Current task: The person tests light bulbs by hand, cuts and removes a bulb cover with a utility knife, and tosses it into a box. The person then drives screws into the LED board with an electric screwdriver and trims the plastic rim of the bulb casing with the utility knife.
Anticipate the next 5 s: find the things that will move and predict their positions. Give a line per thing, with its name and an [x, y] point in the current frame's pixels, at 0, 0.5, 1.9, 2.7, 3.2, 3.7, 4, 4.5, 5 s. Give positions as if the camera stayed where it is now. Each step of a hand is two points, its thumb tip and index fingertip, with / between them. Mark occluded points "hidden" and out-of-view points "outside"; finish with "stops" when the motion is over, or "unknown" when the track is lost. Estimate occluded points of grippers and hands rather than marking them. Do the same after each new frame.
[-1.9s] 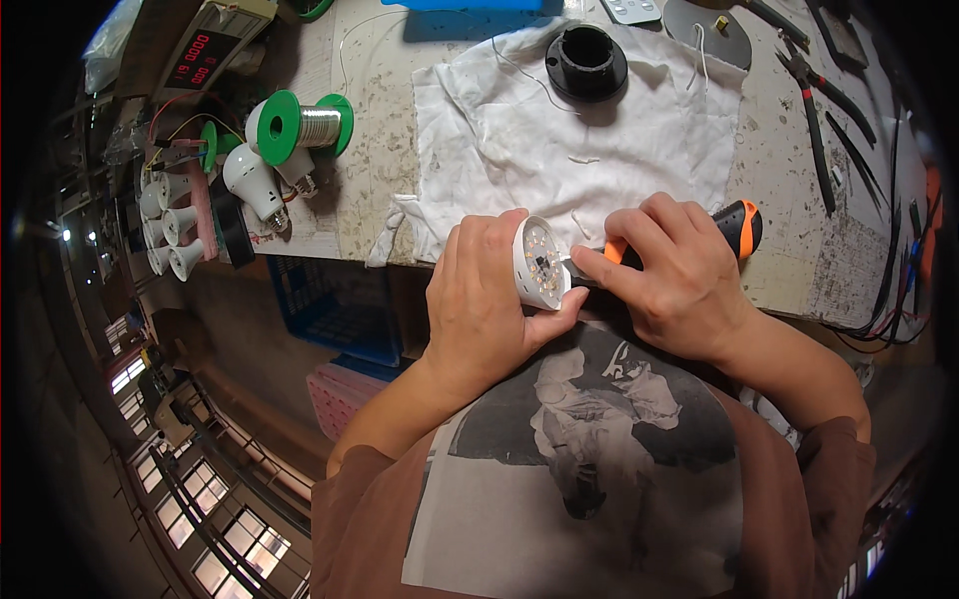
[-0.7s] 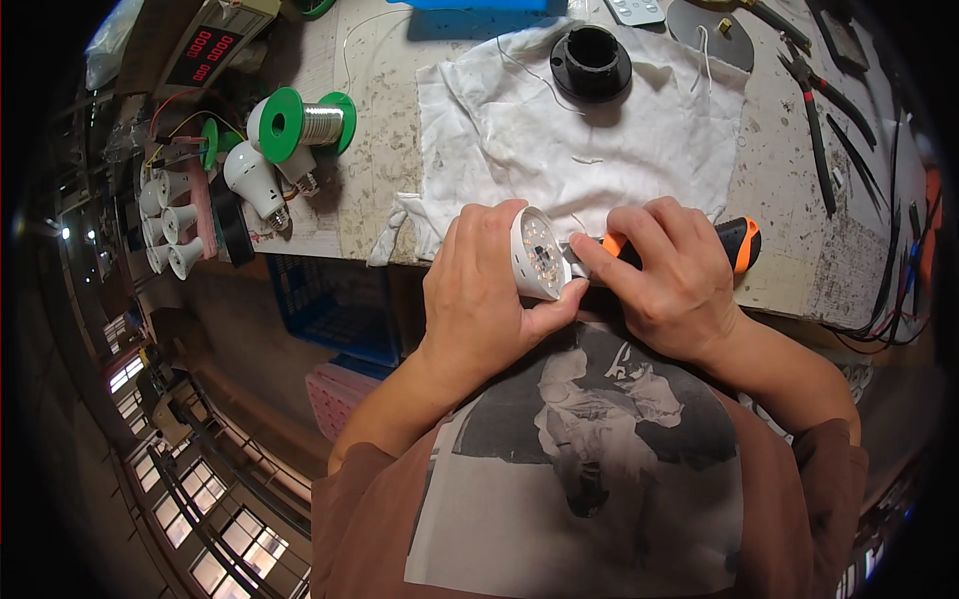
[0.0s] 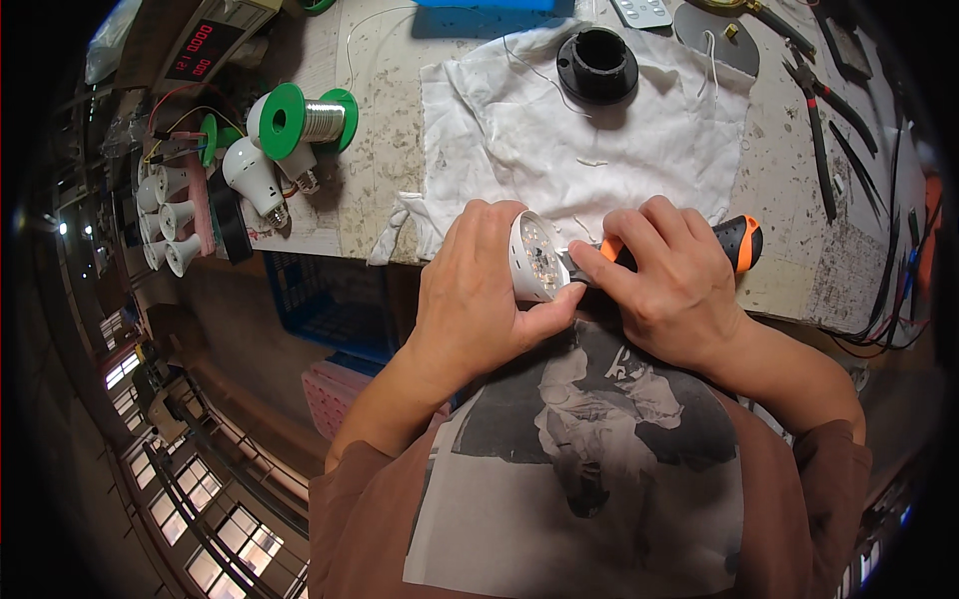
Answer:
orange and black utility knife: [671, 253] [671, 246] [671, 259] [671, 264] [716, 200] [715, 198] [715, 198] [717, 198] [665, 241]
left hand: [561, 287]/[523, 207] [576, 298]/[507, 207] [579, 291]/[512, 211] [571, 282]/[511, 209] [583, 289]/[513, 210] [584, 288]/[517, 210] [586, 292]/[515, 207] [579, 292]/[512, 198] [578, 290]/[514, 200]
right hand: [604, 283]/[597, 249] [608, 275]/[589, 241] [613, 293]/[593, 268] [613, 289]/[596, 257] [653, 237]/[641, 199] [612, 196]/[631, 177] [695, 309]/[721, 267] [700, 228]/[680, 189] [630, 283]/[595, 255]

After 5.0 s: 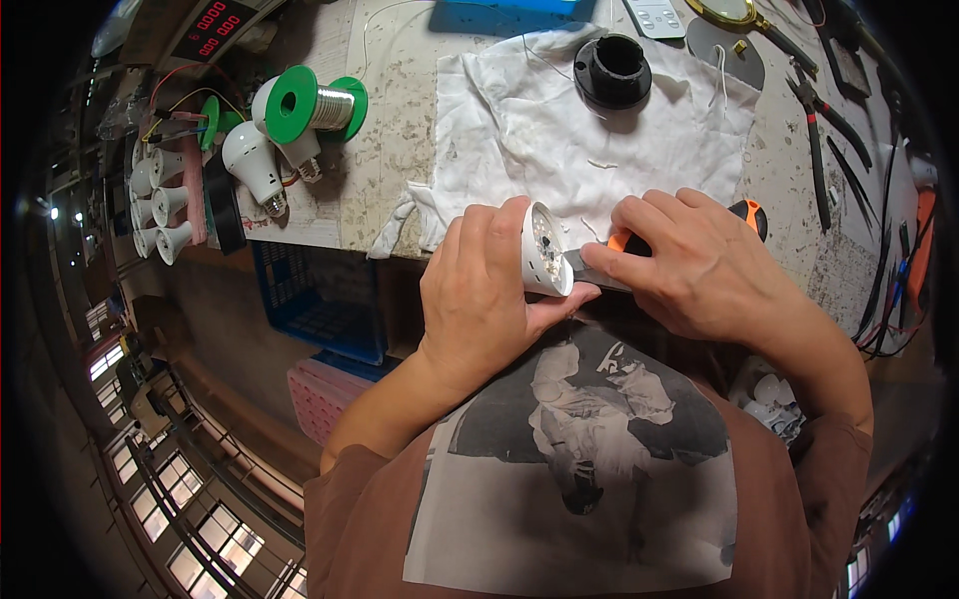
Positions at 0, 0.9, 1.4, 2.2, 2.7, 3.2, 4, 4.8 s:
white LED bulb casing: [542, 249] [558, 291] [521, 266] [539, 254] stops
orange and black utility knife: [671, 243] [683, 210] [690, 302] [671, 218] [673, 248] [676, 261] stops
left hand: [581, 290]/[525, 197] [590, 332]/[555, 240] [559, 308]/[518, 224] [578, 300]/[522, 190] [579, 300]/[528, 199] [567, 288]/[536, 202] [576, 290]/[535, 198] [570, 287]/[532, 195]
right hand: [634, 283]/[602, 255] [667, 238]/[627, 195] [652, 348]/[629, 306] [646, 264]/[624, 222] [646, 291]/[606, 262] [625, 296]/[605, 258] [638, 300]/[601, 266] [622, 291]/[599, 256]

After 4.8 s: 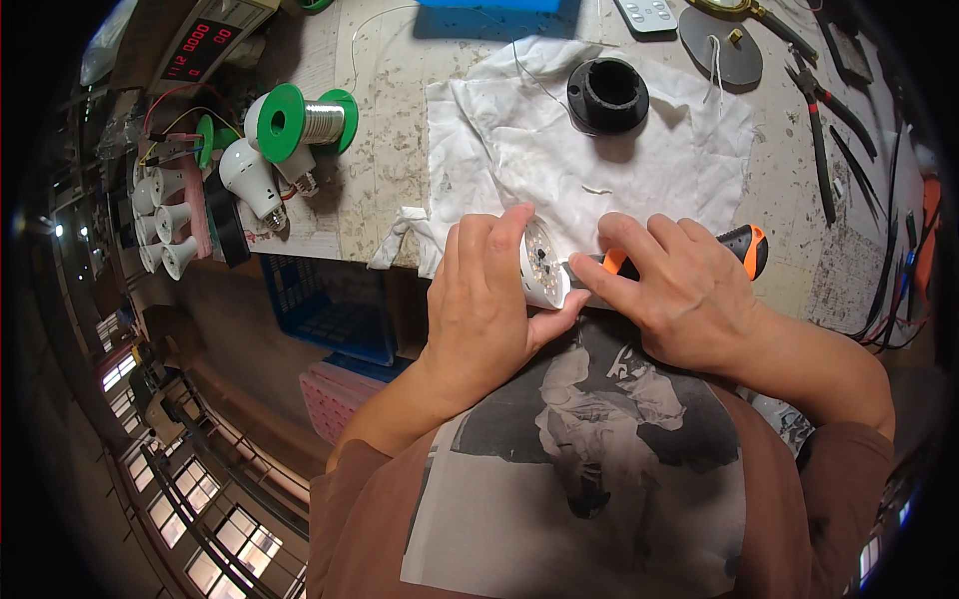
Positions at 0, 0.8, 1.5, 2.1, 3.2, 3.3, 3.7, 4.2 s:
white LED bulb casing: [541, 264] [557, 282] [556, 277] [554, 275] [556, 274] [554, 275] [551, 265] [542, 253]
orange and black utility knife: [671, 261] [682, 263] [680, 285] [694, 227] [723, 219] [723, 219] [723, 219] [705, 215]
left hand: [569, 291]/[525, 202] [593, 317]/[548, 221] [587, 307]/[547, 218] [583, 303]/[542, 215] [582, 310]/[547, 216] [582, 308]/[547, 216] [586, 306]/[542, 206] [583, 286]/[526, 195]
right hand: [621, 294]/[596, 260] [661, 302]/[616, 286] [631, 318]/[609, 278] [657, 265]/[625, 217] [599, 240]/[602, 216] [604, 228]/[604, 207] [647, 246]/[660, 238] [710, 244]/[711, 213]

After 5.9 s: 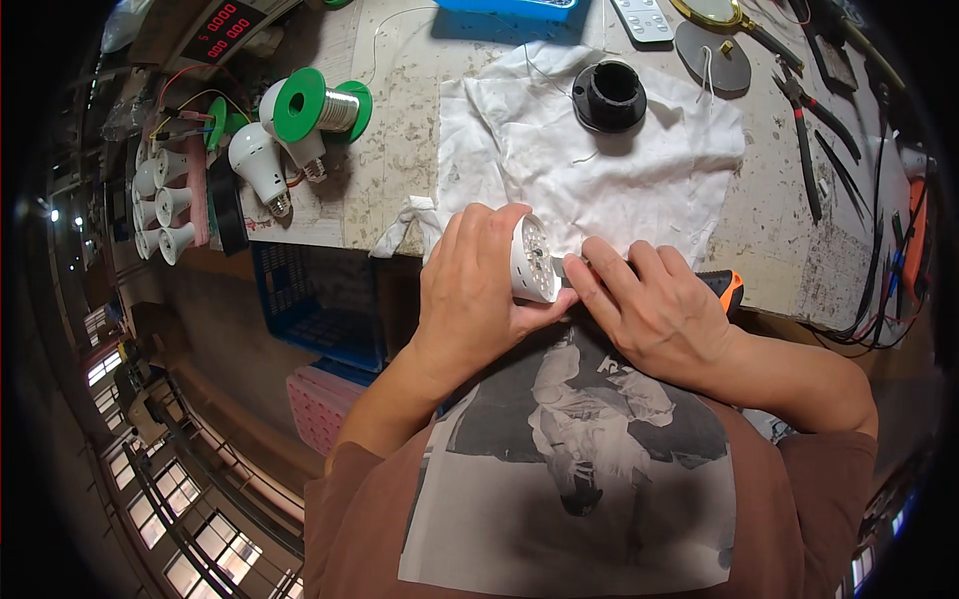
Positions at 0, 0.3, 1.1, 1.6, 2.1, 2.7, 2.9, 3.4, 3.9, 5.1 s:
orange and black utility knife: [652, 280] [658, 269] [684, 210] [684, 210] [682, 211] [665, 251] [663, 248] [659, 265] [656, 272] [654, 273]
left hand: [555, 288]/[524, 209] [560, 289]/[522, 205] [562, 292]/[525, 210] [568, 294]/[523, 208] [572, 278]/[511, 176] [570, 294]/[518, 208] [568, 294]/[521, 210] [565, 292]/[523, 209] [564, 294]/[516, 206] unknown
right hand: [608, 307]/[586, 260] [618, 284]/[597, 232] [565, 264]/[570, 245] [644, 221]/[650, 209] [680, 237]/[675, 202] [626, 287]/[596, 259] [623, 293]/[599, 265] [613, 297]/[589, 255] stops

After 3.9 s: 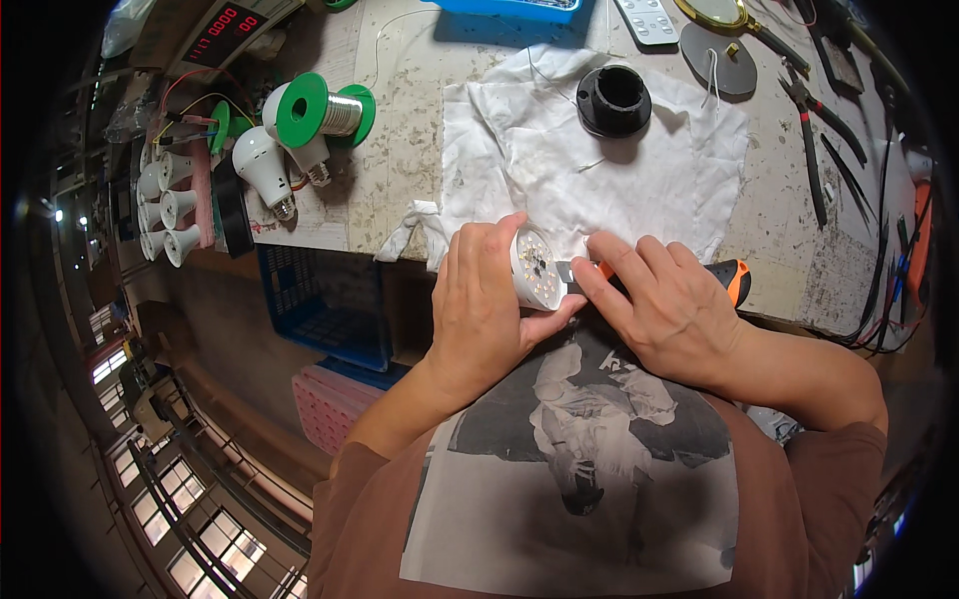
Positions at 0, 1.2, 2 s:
orange and black utility knife: [659, 277] [658, 278] [691, 204]
right hand: [616, 305]/[592, 259] [609, 304]/[591, 256] [576, 274]/[582, 261]

